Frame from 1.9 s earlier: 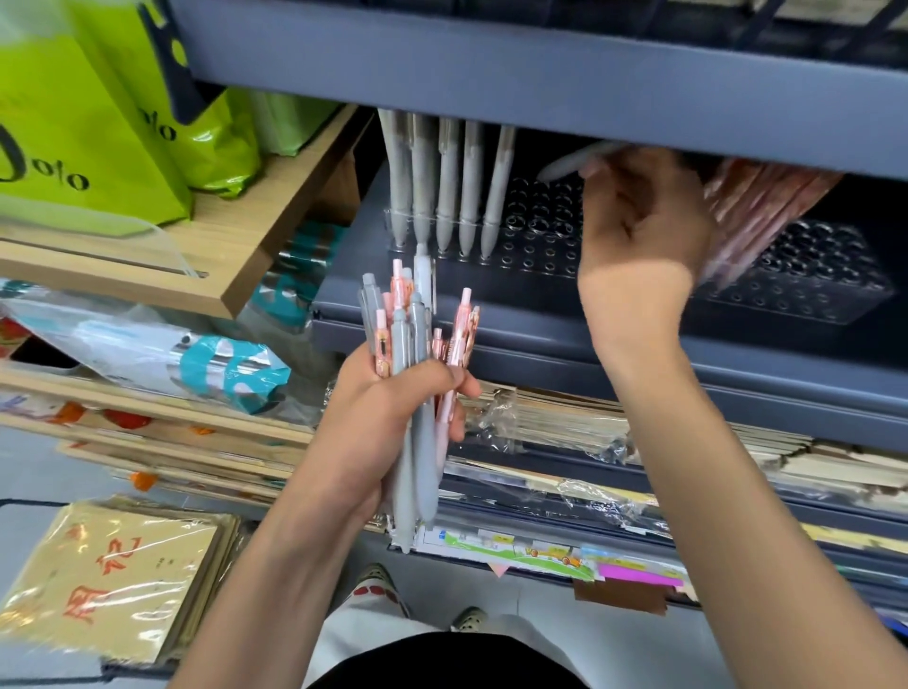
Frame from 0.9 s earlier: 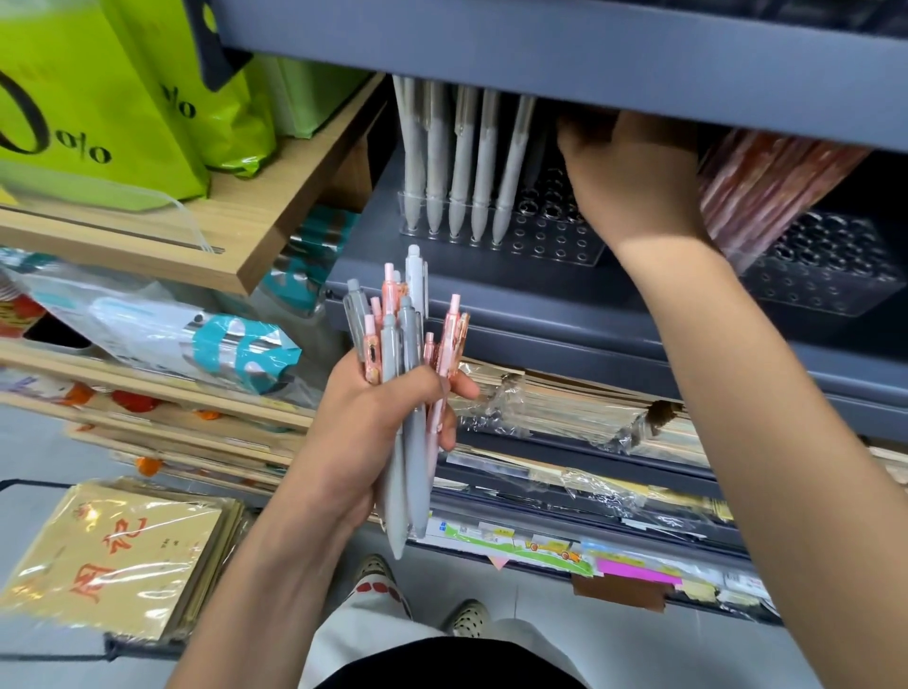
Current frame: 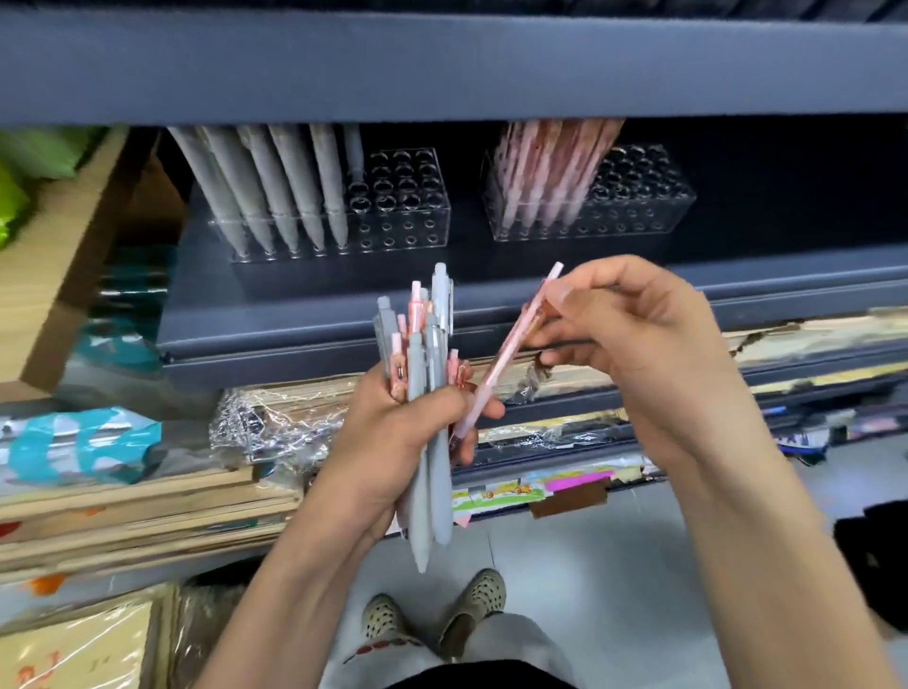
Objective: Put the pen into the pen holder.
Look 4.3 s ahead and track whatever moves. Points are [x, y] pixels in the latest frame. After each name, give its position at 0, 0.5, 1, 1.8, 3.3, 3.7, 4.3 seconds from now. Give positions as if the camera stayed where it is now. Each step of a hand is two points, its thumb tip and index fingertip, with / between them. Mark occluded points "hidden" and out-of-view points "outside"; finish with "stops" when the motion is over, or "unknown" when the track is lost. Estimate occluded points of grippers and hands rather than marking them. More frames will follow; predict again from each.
bunch of gray and pink pens: [424, 405] [539, 379] [534, 379] [542, 386] [296, 387] [216, 405] [240, 454]
pink pen: [508, 351] [629, 305] [678, 141] [612, 138] hidden hidden hidden
gray pen: hidden hidden hidden hidden [464, 151] [378, 142] [351, 146]
left hand: [471, 403]/[471, 393] [587, 367]/[587, 354] [579, 346]/[560, 344] [575, 353]/[570, 354] [334, 356]/[321, 359] [275, 366]/[269, 373] [296, 423]/[289, 429]
right hand: [552, 295]/[552, 293] [632, 323]/[619, 288] [701, 141]/[712, 127] [621, 137]/[611, 134] [491, 140]/[533, 109] [424, 116]/[419, 122] [390, 78]/[400, 51]

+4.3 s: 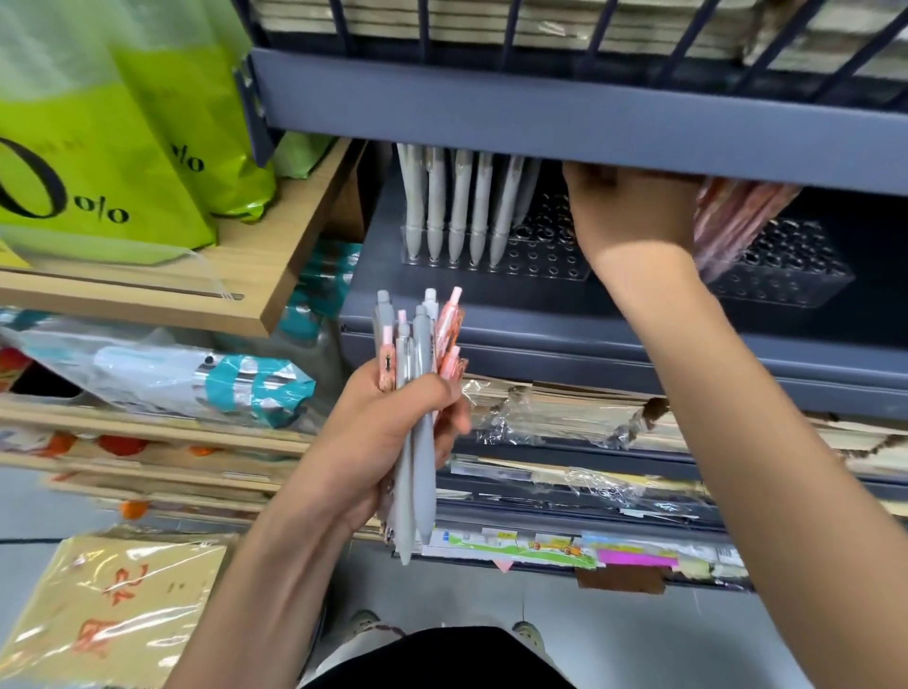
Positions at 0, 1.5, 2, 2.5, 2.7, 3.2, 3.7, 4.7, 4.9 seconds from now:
bunch of gray and pink pens: [413, 412] [695, 473] [676, 469] [659, 448] [643, 444] [622, 438] [550, 425] [557, 397] [570, 387]
pink pen: hidden outside [834, 240] [773, 232] [760, 236] [768, 236] stops
pink pen: hidden hidden hidden hidden hidden hidden [584, 401] [630, 390] [696, 389]
left hand: [461, 398]/[453, 402] [753, 456]/[724, 454] [732, 449]/[704, 444] [715, 432]/[682, 418] [702, 429]/[661, 415] [676, 425]/[649, 417] [602, 410]/[586, 406] [588, 371]/[631, 363] [612, 365]/[637, 361]
right hand: [584, 134]/[592, 114] outside unknown

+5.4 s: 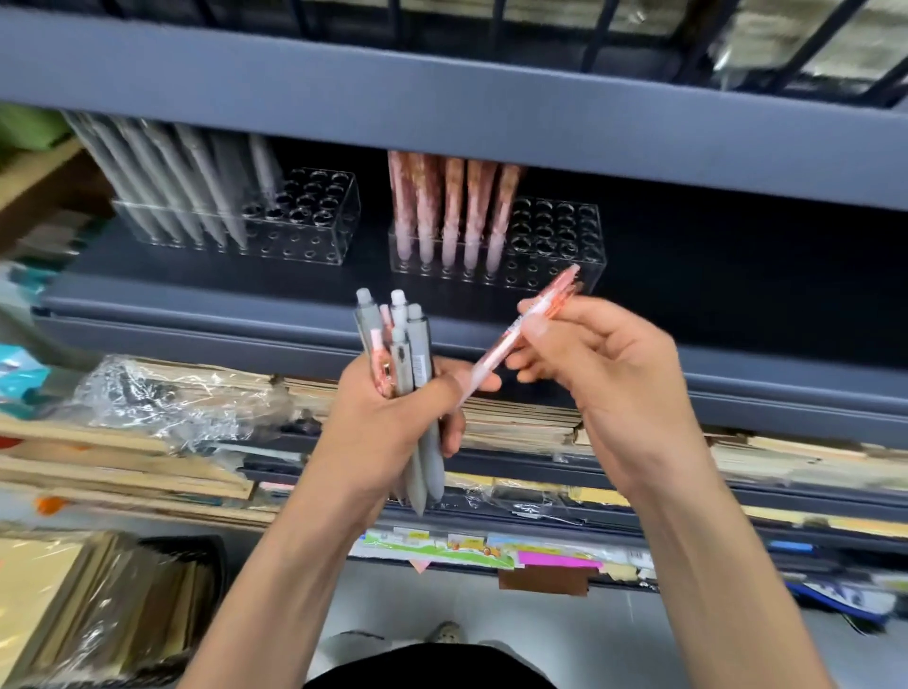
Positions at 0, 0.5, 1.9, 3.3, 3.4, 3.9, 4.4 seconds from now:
bunch of gray and pink pens: [407, 398] [376, 400] [308, 426] [143, 422] [121, 415] [59, 397] [66, 408]
pink pen: [518, 334] [582, 174] hidden hidden hidden hidden hidden
gray pen: hidden hidden hidden [274, 347] [244, 332] [258, 154] [276, 168]
light gray pen: hidden hidden hidden [175, 392] [150, 385] [85, 367] [98, 379]
left hand: [477, 376]/[489, 380] [430, 339]/[399, 403] [366, 404]/[349, 393] [192, 379]/[204, 410] [180, 367]/[176, 396] [108, 354]/[93, 355] [119, 352]/[115, 374]
right hand: [530, 327]/[520, 315] [625, 184]/[630, 172] [561, 147]/[557, 120] [303, 258]/[313, 262] [248, 264]/[269, 263] [279, 143]/[252, 121] [274, 116]/[288, 104]

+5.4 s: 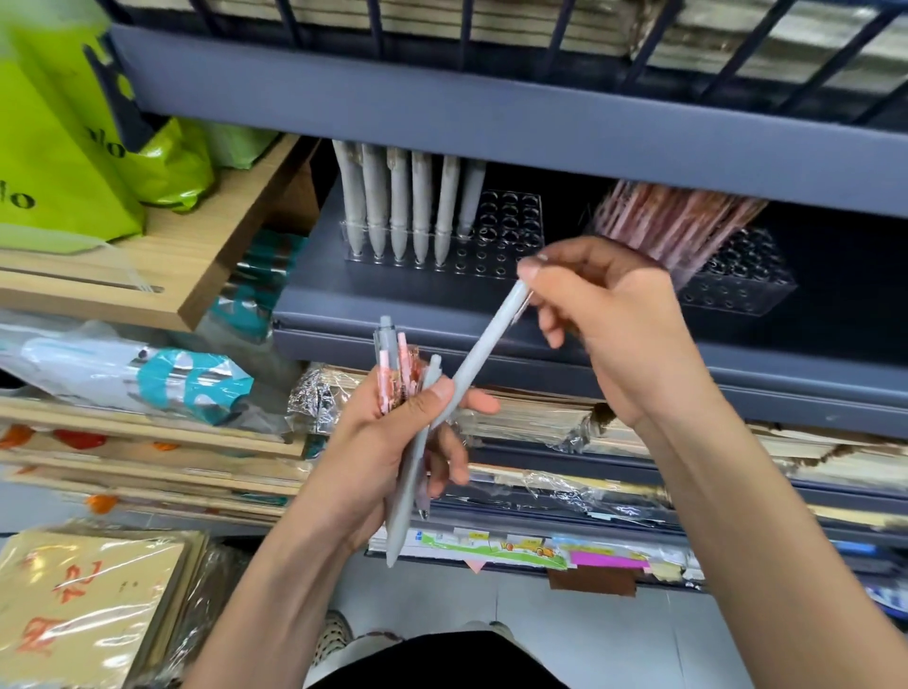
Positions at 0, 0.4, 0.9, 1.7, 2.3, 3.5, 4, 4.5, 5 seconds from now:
bunch of gray and pink pens: [404, 433] [383, 432] [347, 435] [349, 446] [349, 454] [424, 444] [407, 444] [343, 453] [334, 449]
light gray pen: [485, 345] [479, 301] [510, 195] [470, 204] stops
gray pen: [411, 462] [396, 454] [359, 464] [361, 475] [362, 482] [465, 450] [530, 319] [526, 176] [512, 179]
pink pen: hidden hidden hidden hidden hidden hidden [424, 425] [365, 437] [363, 447]
left hand: [452, 383]/[474, 403] [423, 371]/[450, 395] [389, 383]/[404, 411] [394, 399]/[399, 418] [392, 403]/[398, 422] [486, 408]/[498, 450] [447, 380]/[474, 417] [378, 387]/[395, 417] [376, 399]/[398, 409]
right hand: [521, 273]/[528, 273] [479, 305]/[479, 282] [515, 181]/[517, 197] [472, 163]/[486, 176] [467, 185]/[479, 190] [520, 364]/[517, 367] [536, 315]/[526, 297] [552, 175]/[528, 184] [521, 156]/[511, 171]

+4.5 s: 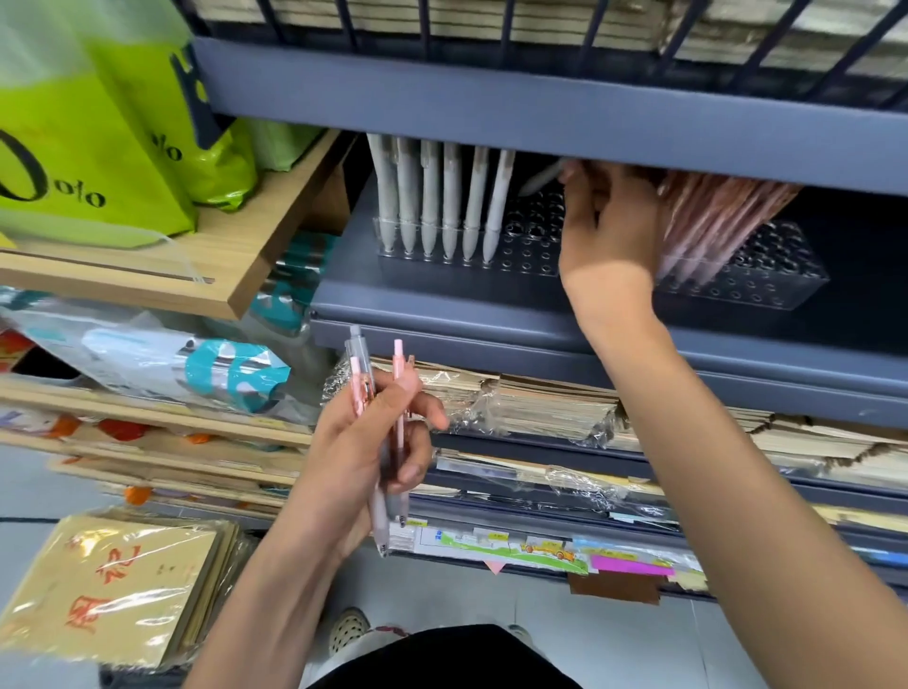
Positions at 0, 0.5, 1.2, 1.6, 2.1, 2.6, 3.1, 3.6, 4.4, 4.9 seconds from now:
bunch of gray and pink pens: [379, 433] [371, 429] [444, 425] [537, 434] [652, 454] [597, 476] [615, 465] [611, 431] hidden hidden
gray pen: [553, 172] [539, 177] [520, 182] stops
pink pen: [399, 419] [398, 428] [488, 433] [659, 360] [889, 281] [780, 206] hidden hidden hidden hidden
pink pen: hidden hidden hidden hidden hidden hidden [621, 482] [619, 446] [722, 366] outside
gray pen: hidden hidden hidden hidden hidden hidden [625, 441] [622, 408] [658, 410] [654, 400]
left hand: [412, 372]/[427, 401] [410, 382]/[430, 393] [509, 398]/[498, 400] [596, 412]/[583, 420] [706, 392]/[681, 432] [586, 413]/[605, 448] [639, 426]/[621, 444] [619, 422]/[637, 391] [655, 416]/[660, 397] [642, 396]/[659, 374]
right hand: [579, 171]/[555, 180] [547, 153]/[538, 168] [514, 377]/[516, 350] [713, 312]/[726, 294] [851, 300]/[856, 284] [804, 202]/[780, 200] [767, 207]/[758, 187] [775, 288]/[769, 289] [786, 320]/[787, 314] outside

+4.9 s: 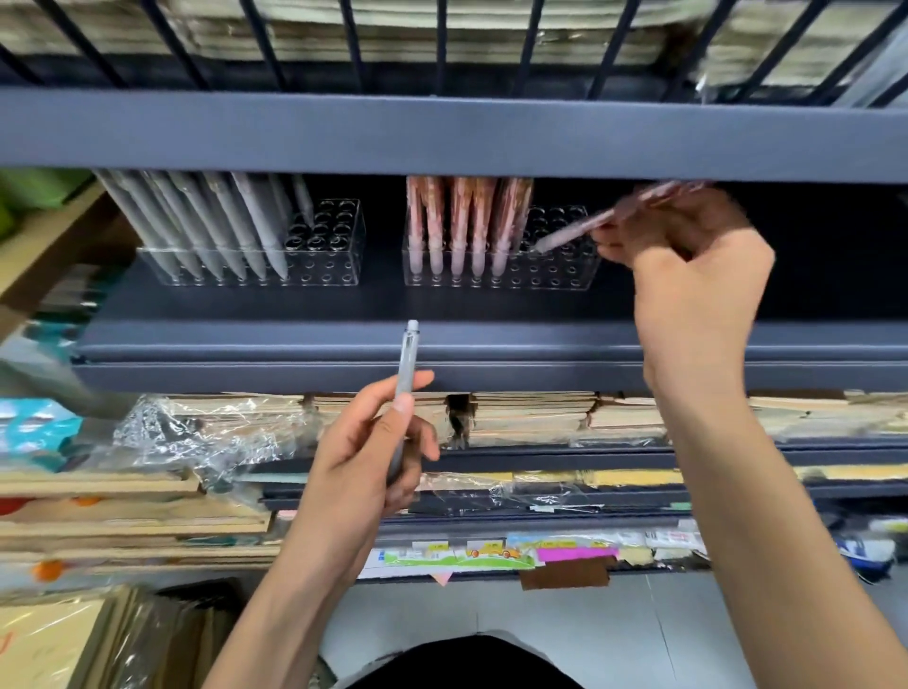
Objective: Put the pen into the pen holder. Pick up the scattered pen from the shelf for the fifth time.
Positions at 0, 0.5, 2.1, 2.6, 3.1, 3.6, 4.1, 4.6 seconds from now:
pink pen: [619, 213] [553, 204] hidden hidden hidden hidden hidden hidden
gray pen: [402, 402] [339, 414] [210, 183] [208, 191] [206, 198] [204, 205] hidden hidden
left hand: [405, 398]/[431, 373] [339, 410]/[356, 403] [228, 359]/[234, 322] [231, 362]/[233, 318] [229, 367]/[230, 316] [151, 401]/[184, 385] [414, 639]/[421, 647] [563, 619]/[576, 632]
right hand: [623, 220]/[628, 207] [587, 187]/[574, 194] [333, 178]/[296, 155] unknown

